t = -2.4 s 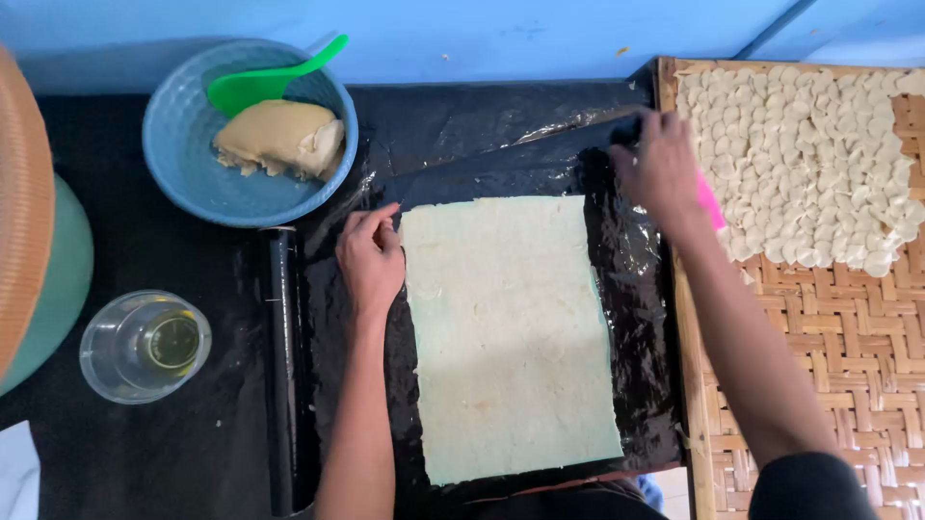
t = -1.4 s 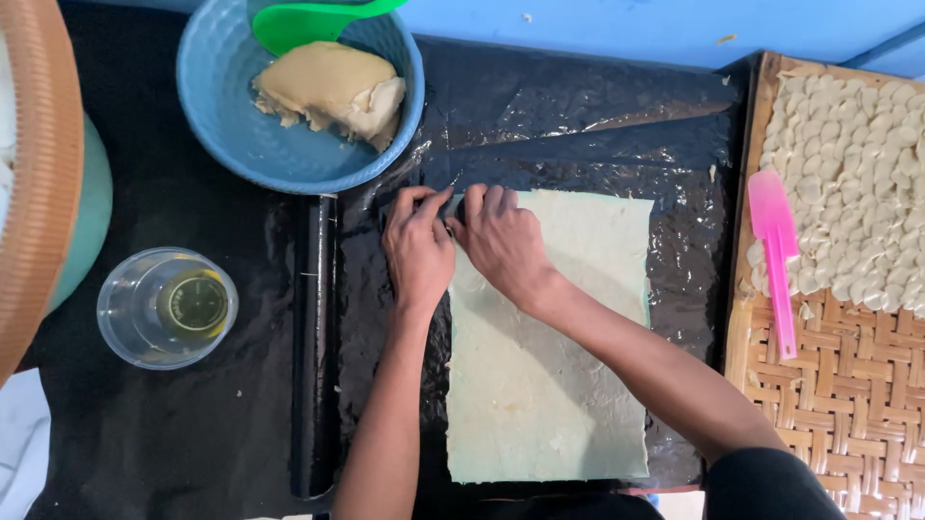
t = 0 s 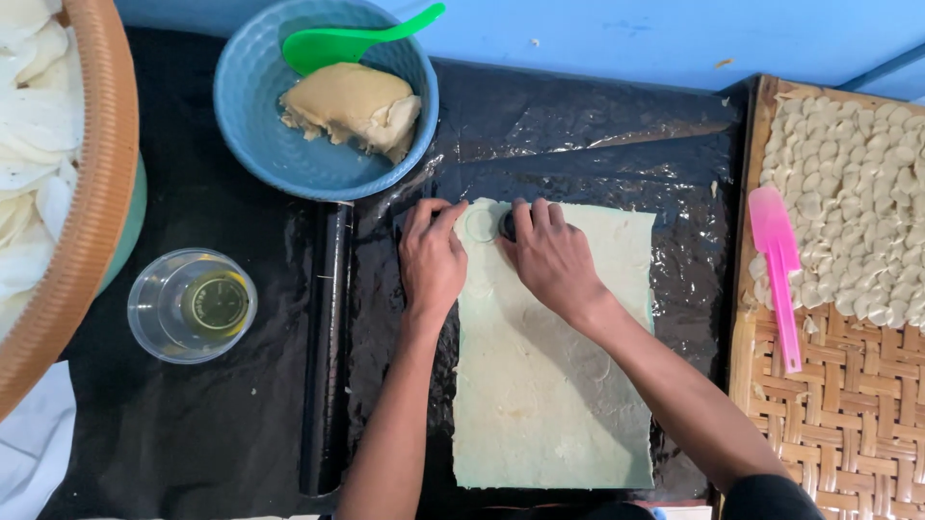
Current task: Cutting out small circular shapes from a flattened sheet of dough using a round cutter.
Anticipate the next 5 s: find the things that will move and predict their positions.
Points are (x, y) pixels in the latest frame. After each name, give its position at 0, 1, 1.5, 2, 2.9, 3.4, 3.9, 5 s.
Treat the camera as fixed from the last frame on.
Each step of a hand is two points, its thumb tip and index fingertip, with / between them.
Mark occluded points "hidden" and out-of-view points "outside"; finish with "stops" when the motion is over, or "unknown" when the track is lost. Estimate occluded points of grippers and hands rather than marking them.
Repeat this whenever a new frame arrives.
small black round cutter: (512, 225) (543, 218) (548, 225) (545, 224) (582, 228) (581, 227) (629, 239) (677, 224)
right hand: (501, 241)/(523, 207) (529, 230)/(556, 202) (528, 238)/(558, 223) (526, 233)/(553, 215) (565, 240)/(599, 215) (561, 235)/(593, 221) (612, 250)/(645, 224) (660, 227)/(690, 214)

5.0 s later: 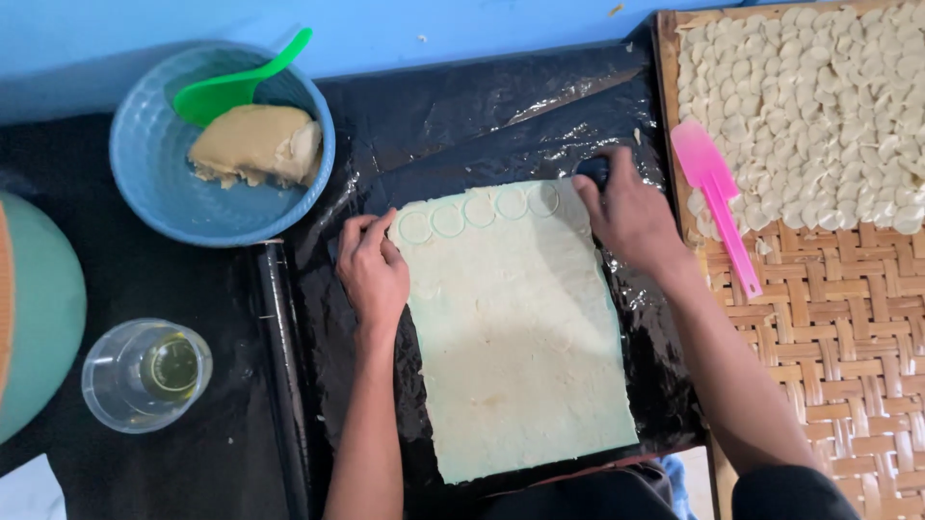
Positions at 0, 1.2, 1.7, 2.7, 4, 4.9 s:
small black round cutter: (594, 173) (600, 183) (603, 224) (495, 235) (465, 227) (486, 225)
flattened rectangular dough sheet: (510, 329) (510, 329) (521, 336) (546, 299) stops
left hand: (383, 241)/(392, 213) (377, 241)/(388, 214) (386, 244)/(398, 219) (404, 206)/(413, 182) (409, 211)/(422, 192) (409, 210)/(424, 193)
right hand: (577, 181)/(606, 161) (595, 178)/(615, 164) (617, 206)/(589, 198) (484, 251)/(508, 215) (452, 242)/(473, 215) (470, 238)/(495, 218)

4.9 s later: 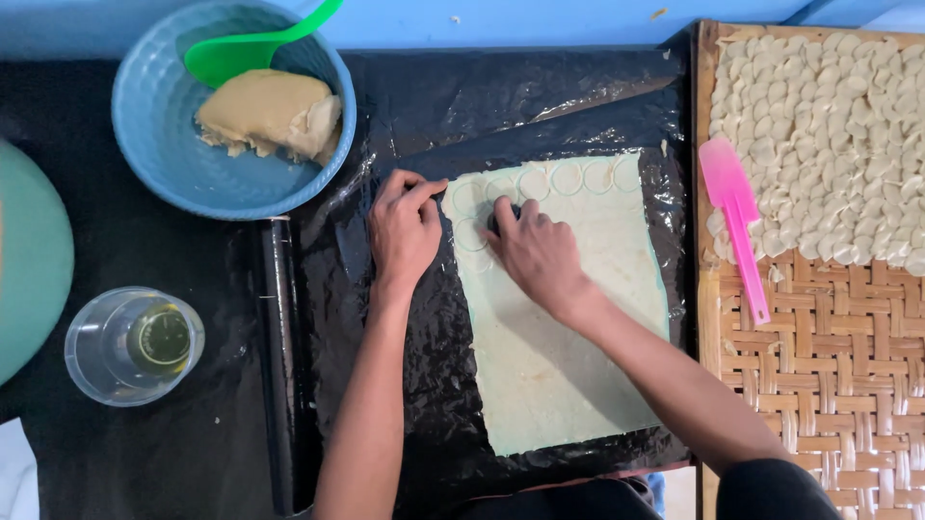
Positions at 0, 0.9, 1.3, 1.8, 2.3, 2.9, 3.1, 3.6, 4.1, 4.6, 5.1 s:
small black round cutter: (502, 221) (533, 218) (532, 220) (534, 217) (570, 213) (567, 216) (569, 211) (605, 210) (598, 212) (644, 215) (628, 213)
right hand: (484, 233)/(511, 215) (520, 235)/(549, 203) (516, 233)/(545, 209) (519, 229)/(548, 208) (555, 227)/(584, 199) (548, 224)/(580, 204) (553, 217)/(584, 204) (589, 224)/(619, 194) (579, 215)/(617, 204) (626, 222)/(667, 203) (606, 219)/(644, 205)

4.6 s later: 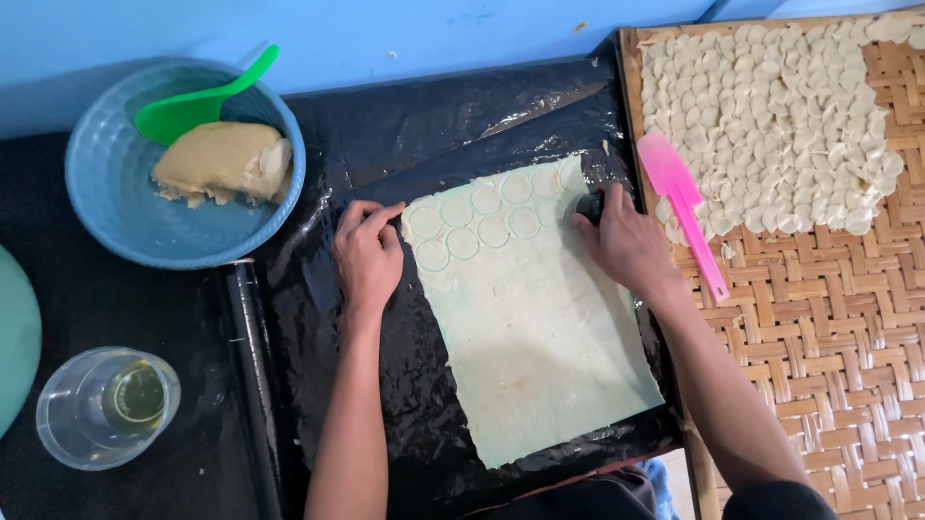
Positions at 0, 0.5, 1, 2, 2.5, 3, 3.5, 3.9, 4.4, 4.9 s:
small black round cutter: (590, 208) (576, 208) (487, 266) (440, 280) (473, 269) (466, 265) (497, 250) (499, 257) (496, 257) (534, 254)
right hand: (574, 216)/(609, 194) (556, 216)/(589, 199) (478, 281)/(501, 248) (422, 298)/(449, 273) (461, 285)/(483, 250) (450, 282)/(476, 257) (482, 264)/(508, 239) (482, 269)/(510, 245) (482, 267)/(511, 248) (522, 268)/(544, 236)

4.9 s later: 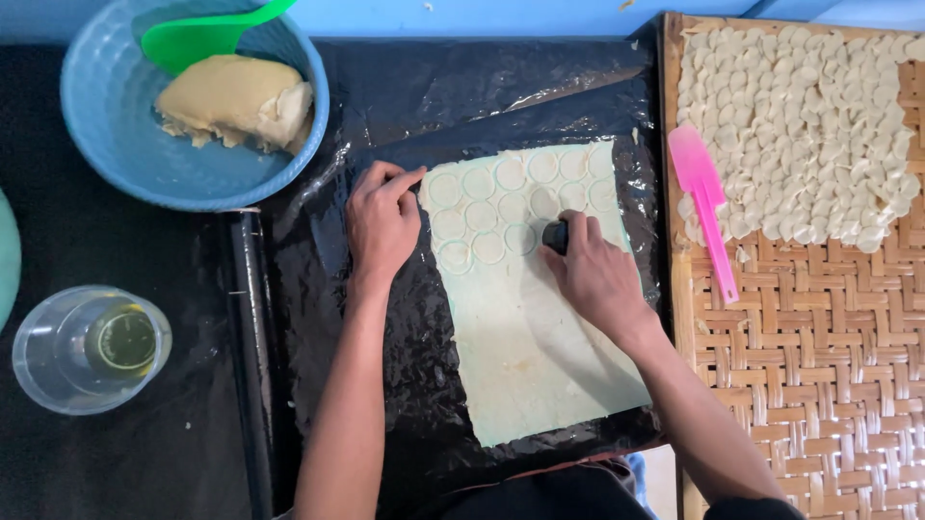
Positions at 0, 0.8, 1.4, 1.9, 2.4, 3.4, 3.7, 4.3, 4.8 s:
small black round cutter: (556, 235) (546, 232) (586, 234) (574, 229) (577, 224) (606, 223) (605, 219) (597, 417) (579, 342)
flattened rectangular dough sheet: (541, 292) (541, 292) (541, 292) (541, 292) (541, 292) (541, 292) (541, 292) (541, 292) (544, 260)
left hand: (404, 192)/(422, 169) (403, 190)/(421, 168) (403, 192)/(422, 170) (400, 193)/(420, 169) (401, 192)/(421, 170) (402, 193)/(423, 172) (402, 192)/(421, 170) (403, 190)/(417, 180) (408, 153)/(416, 144)
right hand: (543, 249)/(569, 218) (529, 239)/(562, 219) (572, 244)/(600, 219) (560, 236)/(593, 219) (558, 235)/(591, 219) (589, 223)/(625, 214) (592, 223)/(628, 212) (591, 422)/(611, 420) (564, 346)/(592, 336)

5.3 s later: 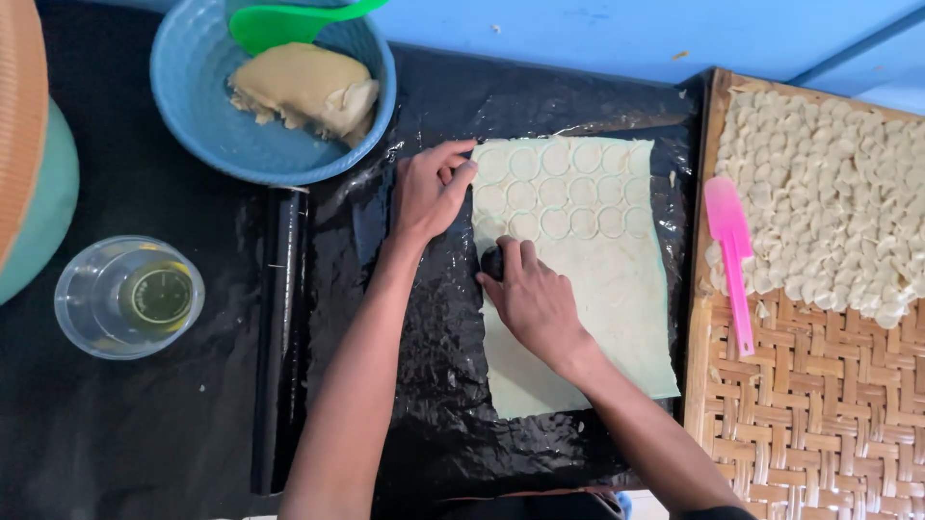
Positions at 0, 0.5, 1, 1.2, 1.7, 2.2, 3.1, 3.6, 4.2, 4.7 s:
small black round cutter: (494, 263) (492, 257) (519, 259) (511, 289) (494, 294) (498, 292) (525, 260) (524, 261) (550, 257) (563, 262)
right hand: (481, 279)/(505, 245) (468, 268)/(499, 252) (500, 270)/(529, 245) (498, 303)/(524, 271) (481, 307)/(506, 279) (481, 304)/(512, 272) (506, 271)/(536, 251) (510, 274)/(535, 247) (537, 271)/(558, 245) (551, 279)/(572, 247)

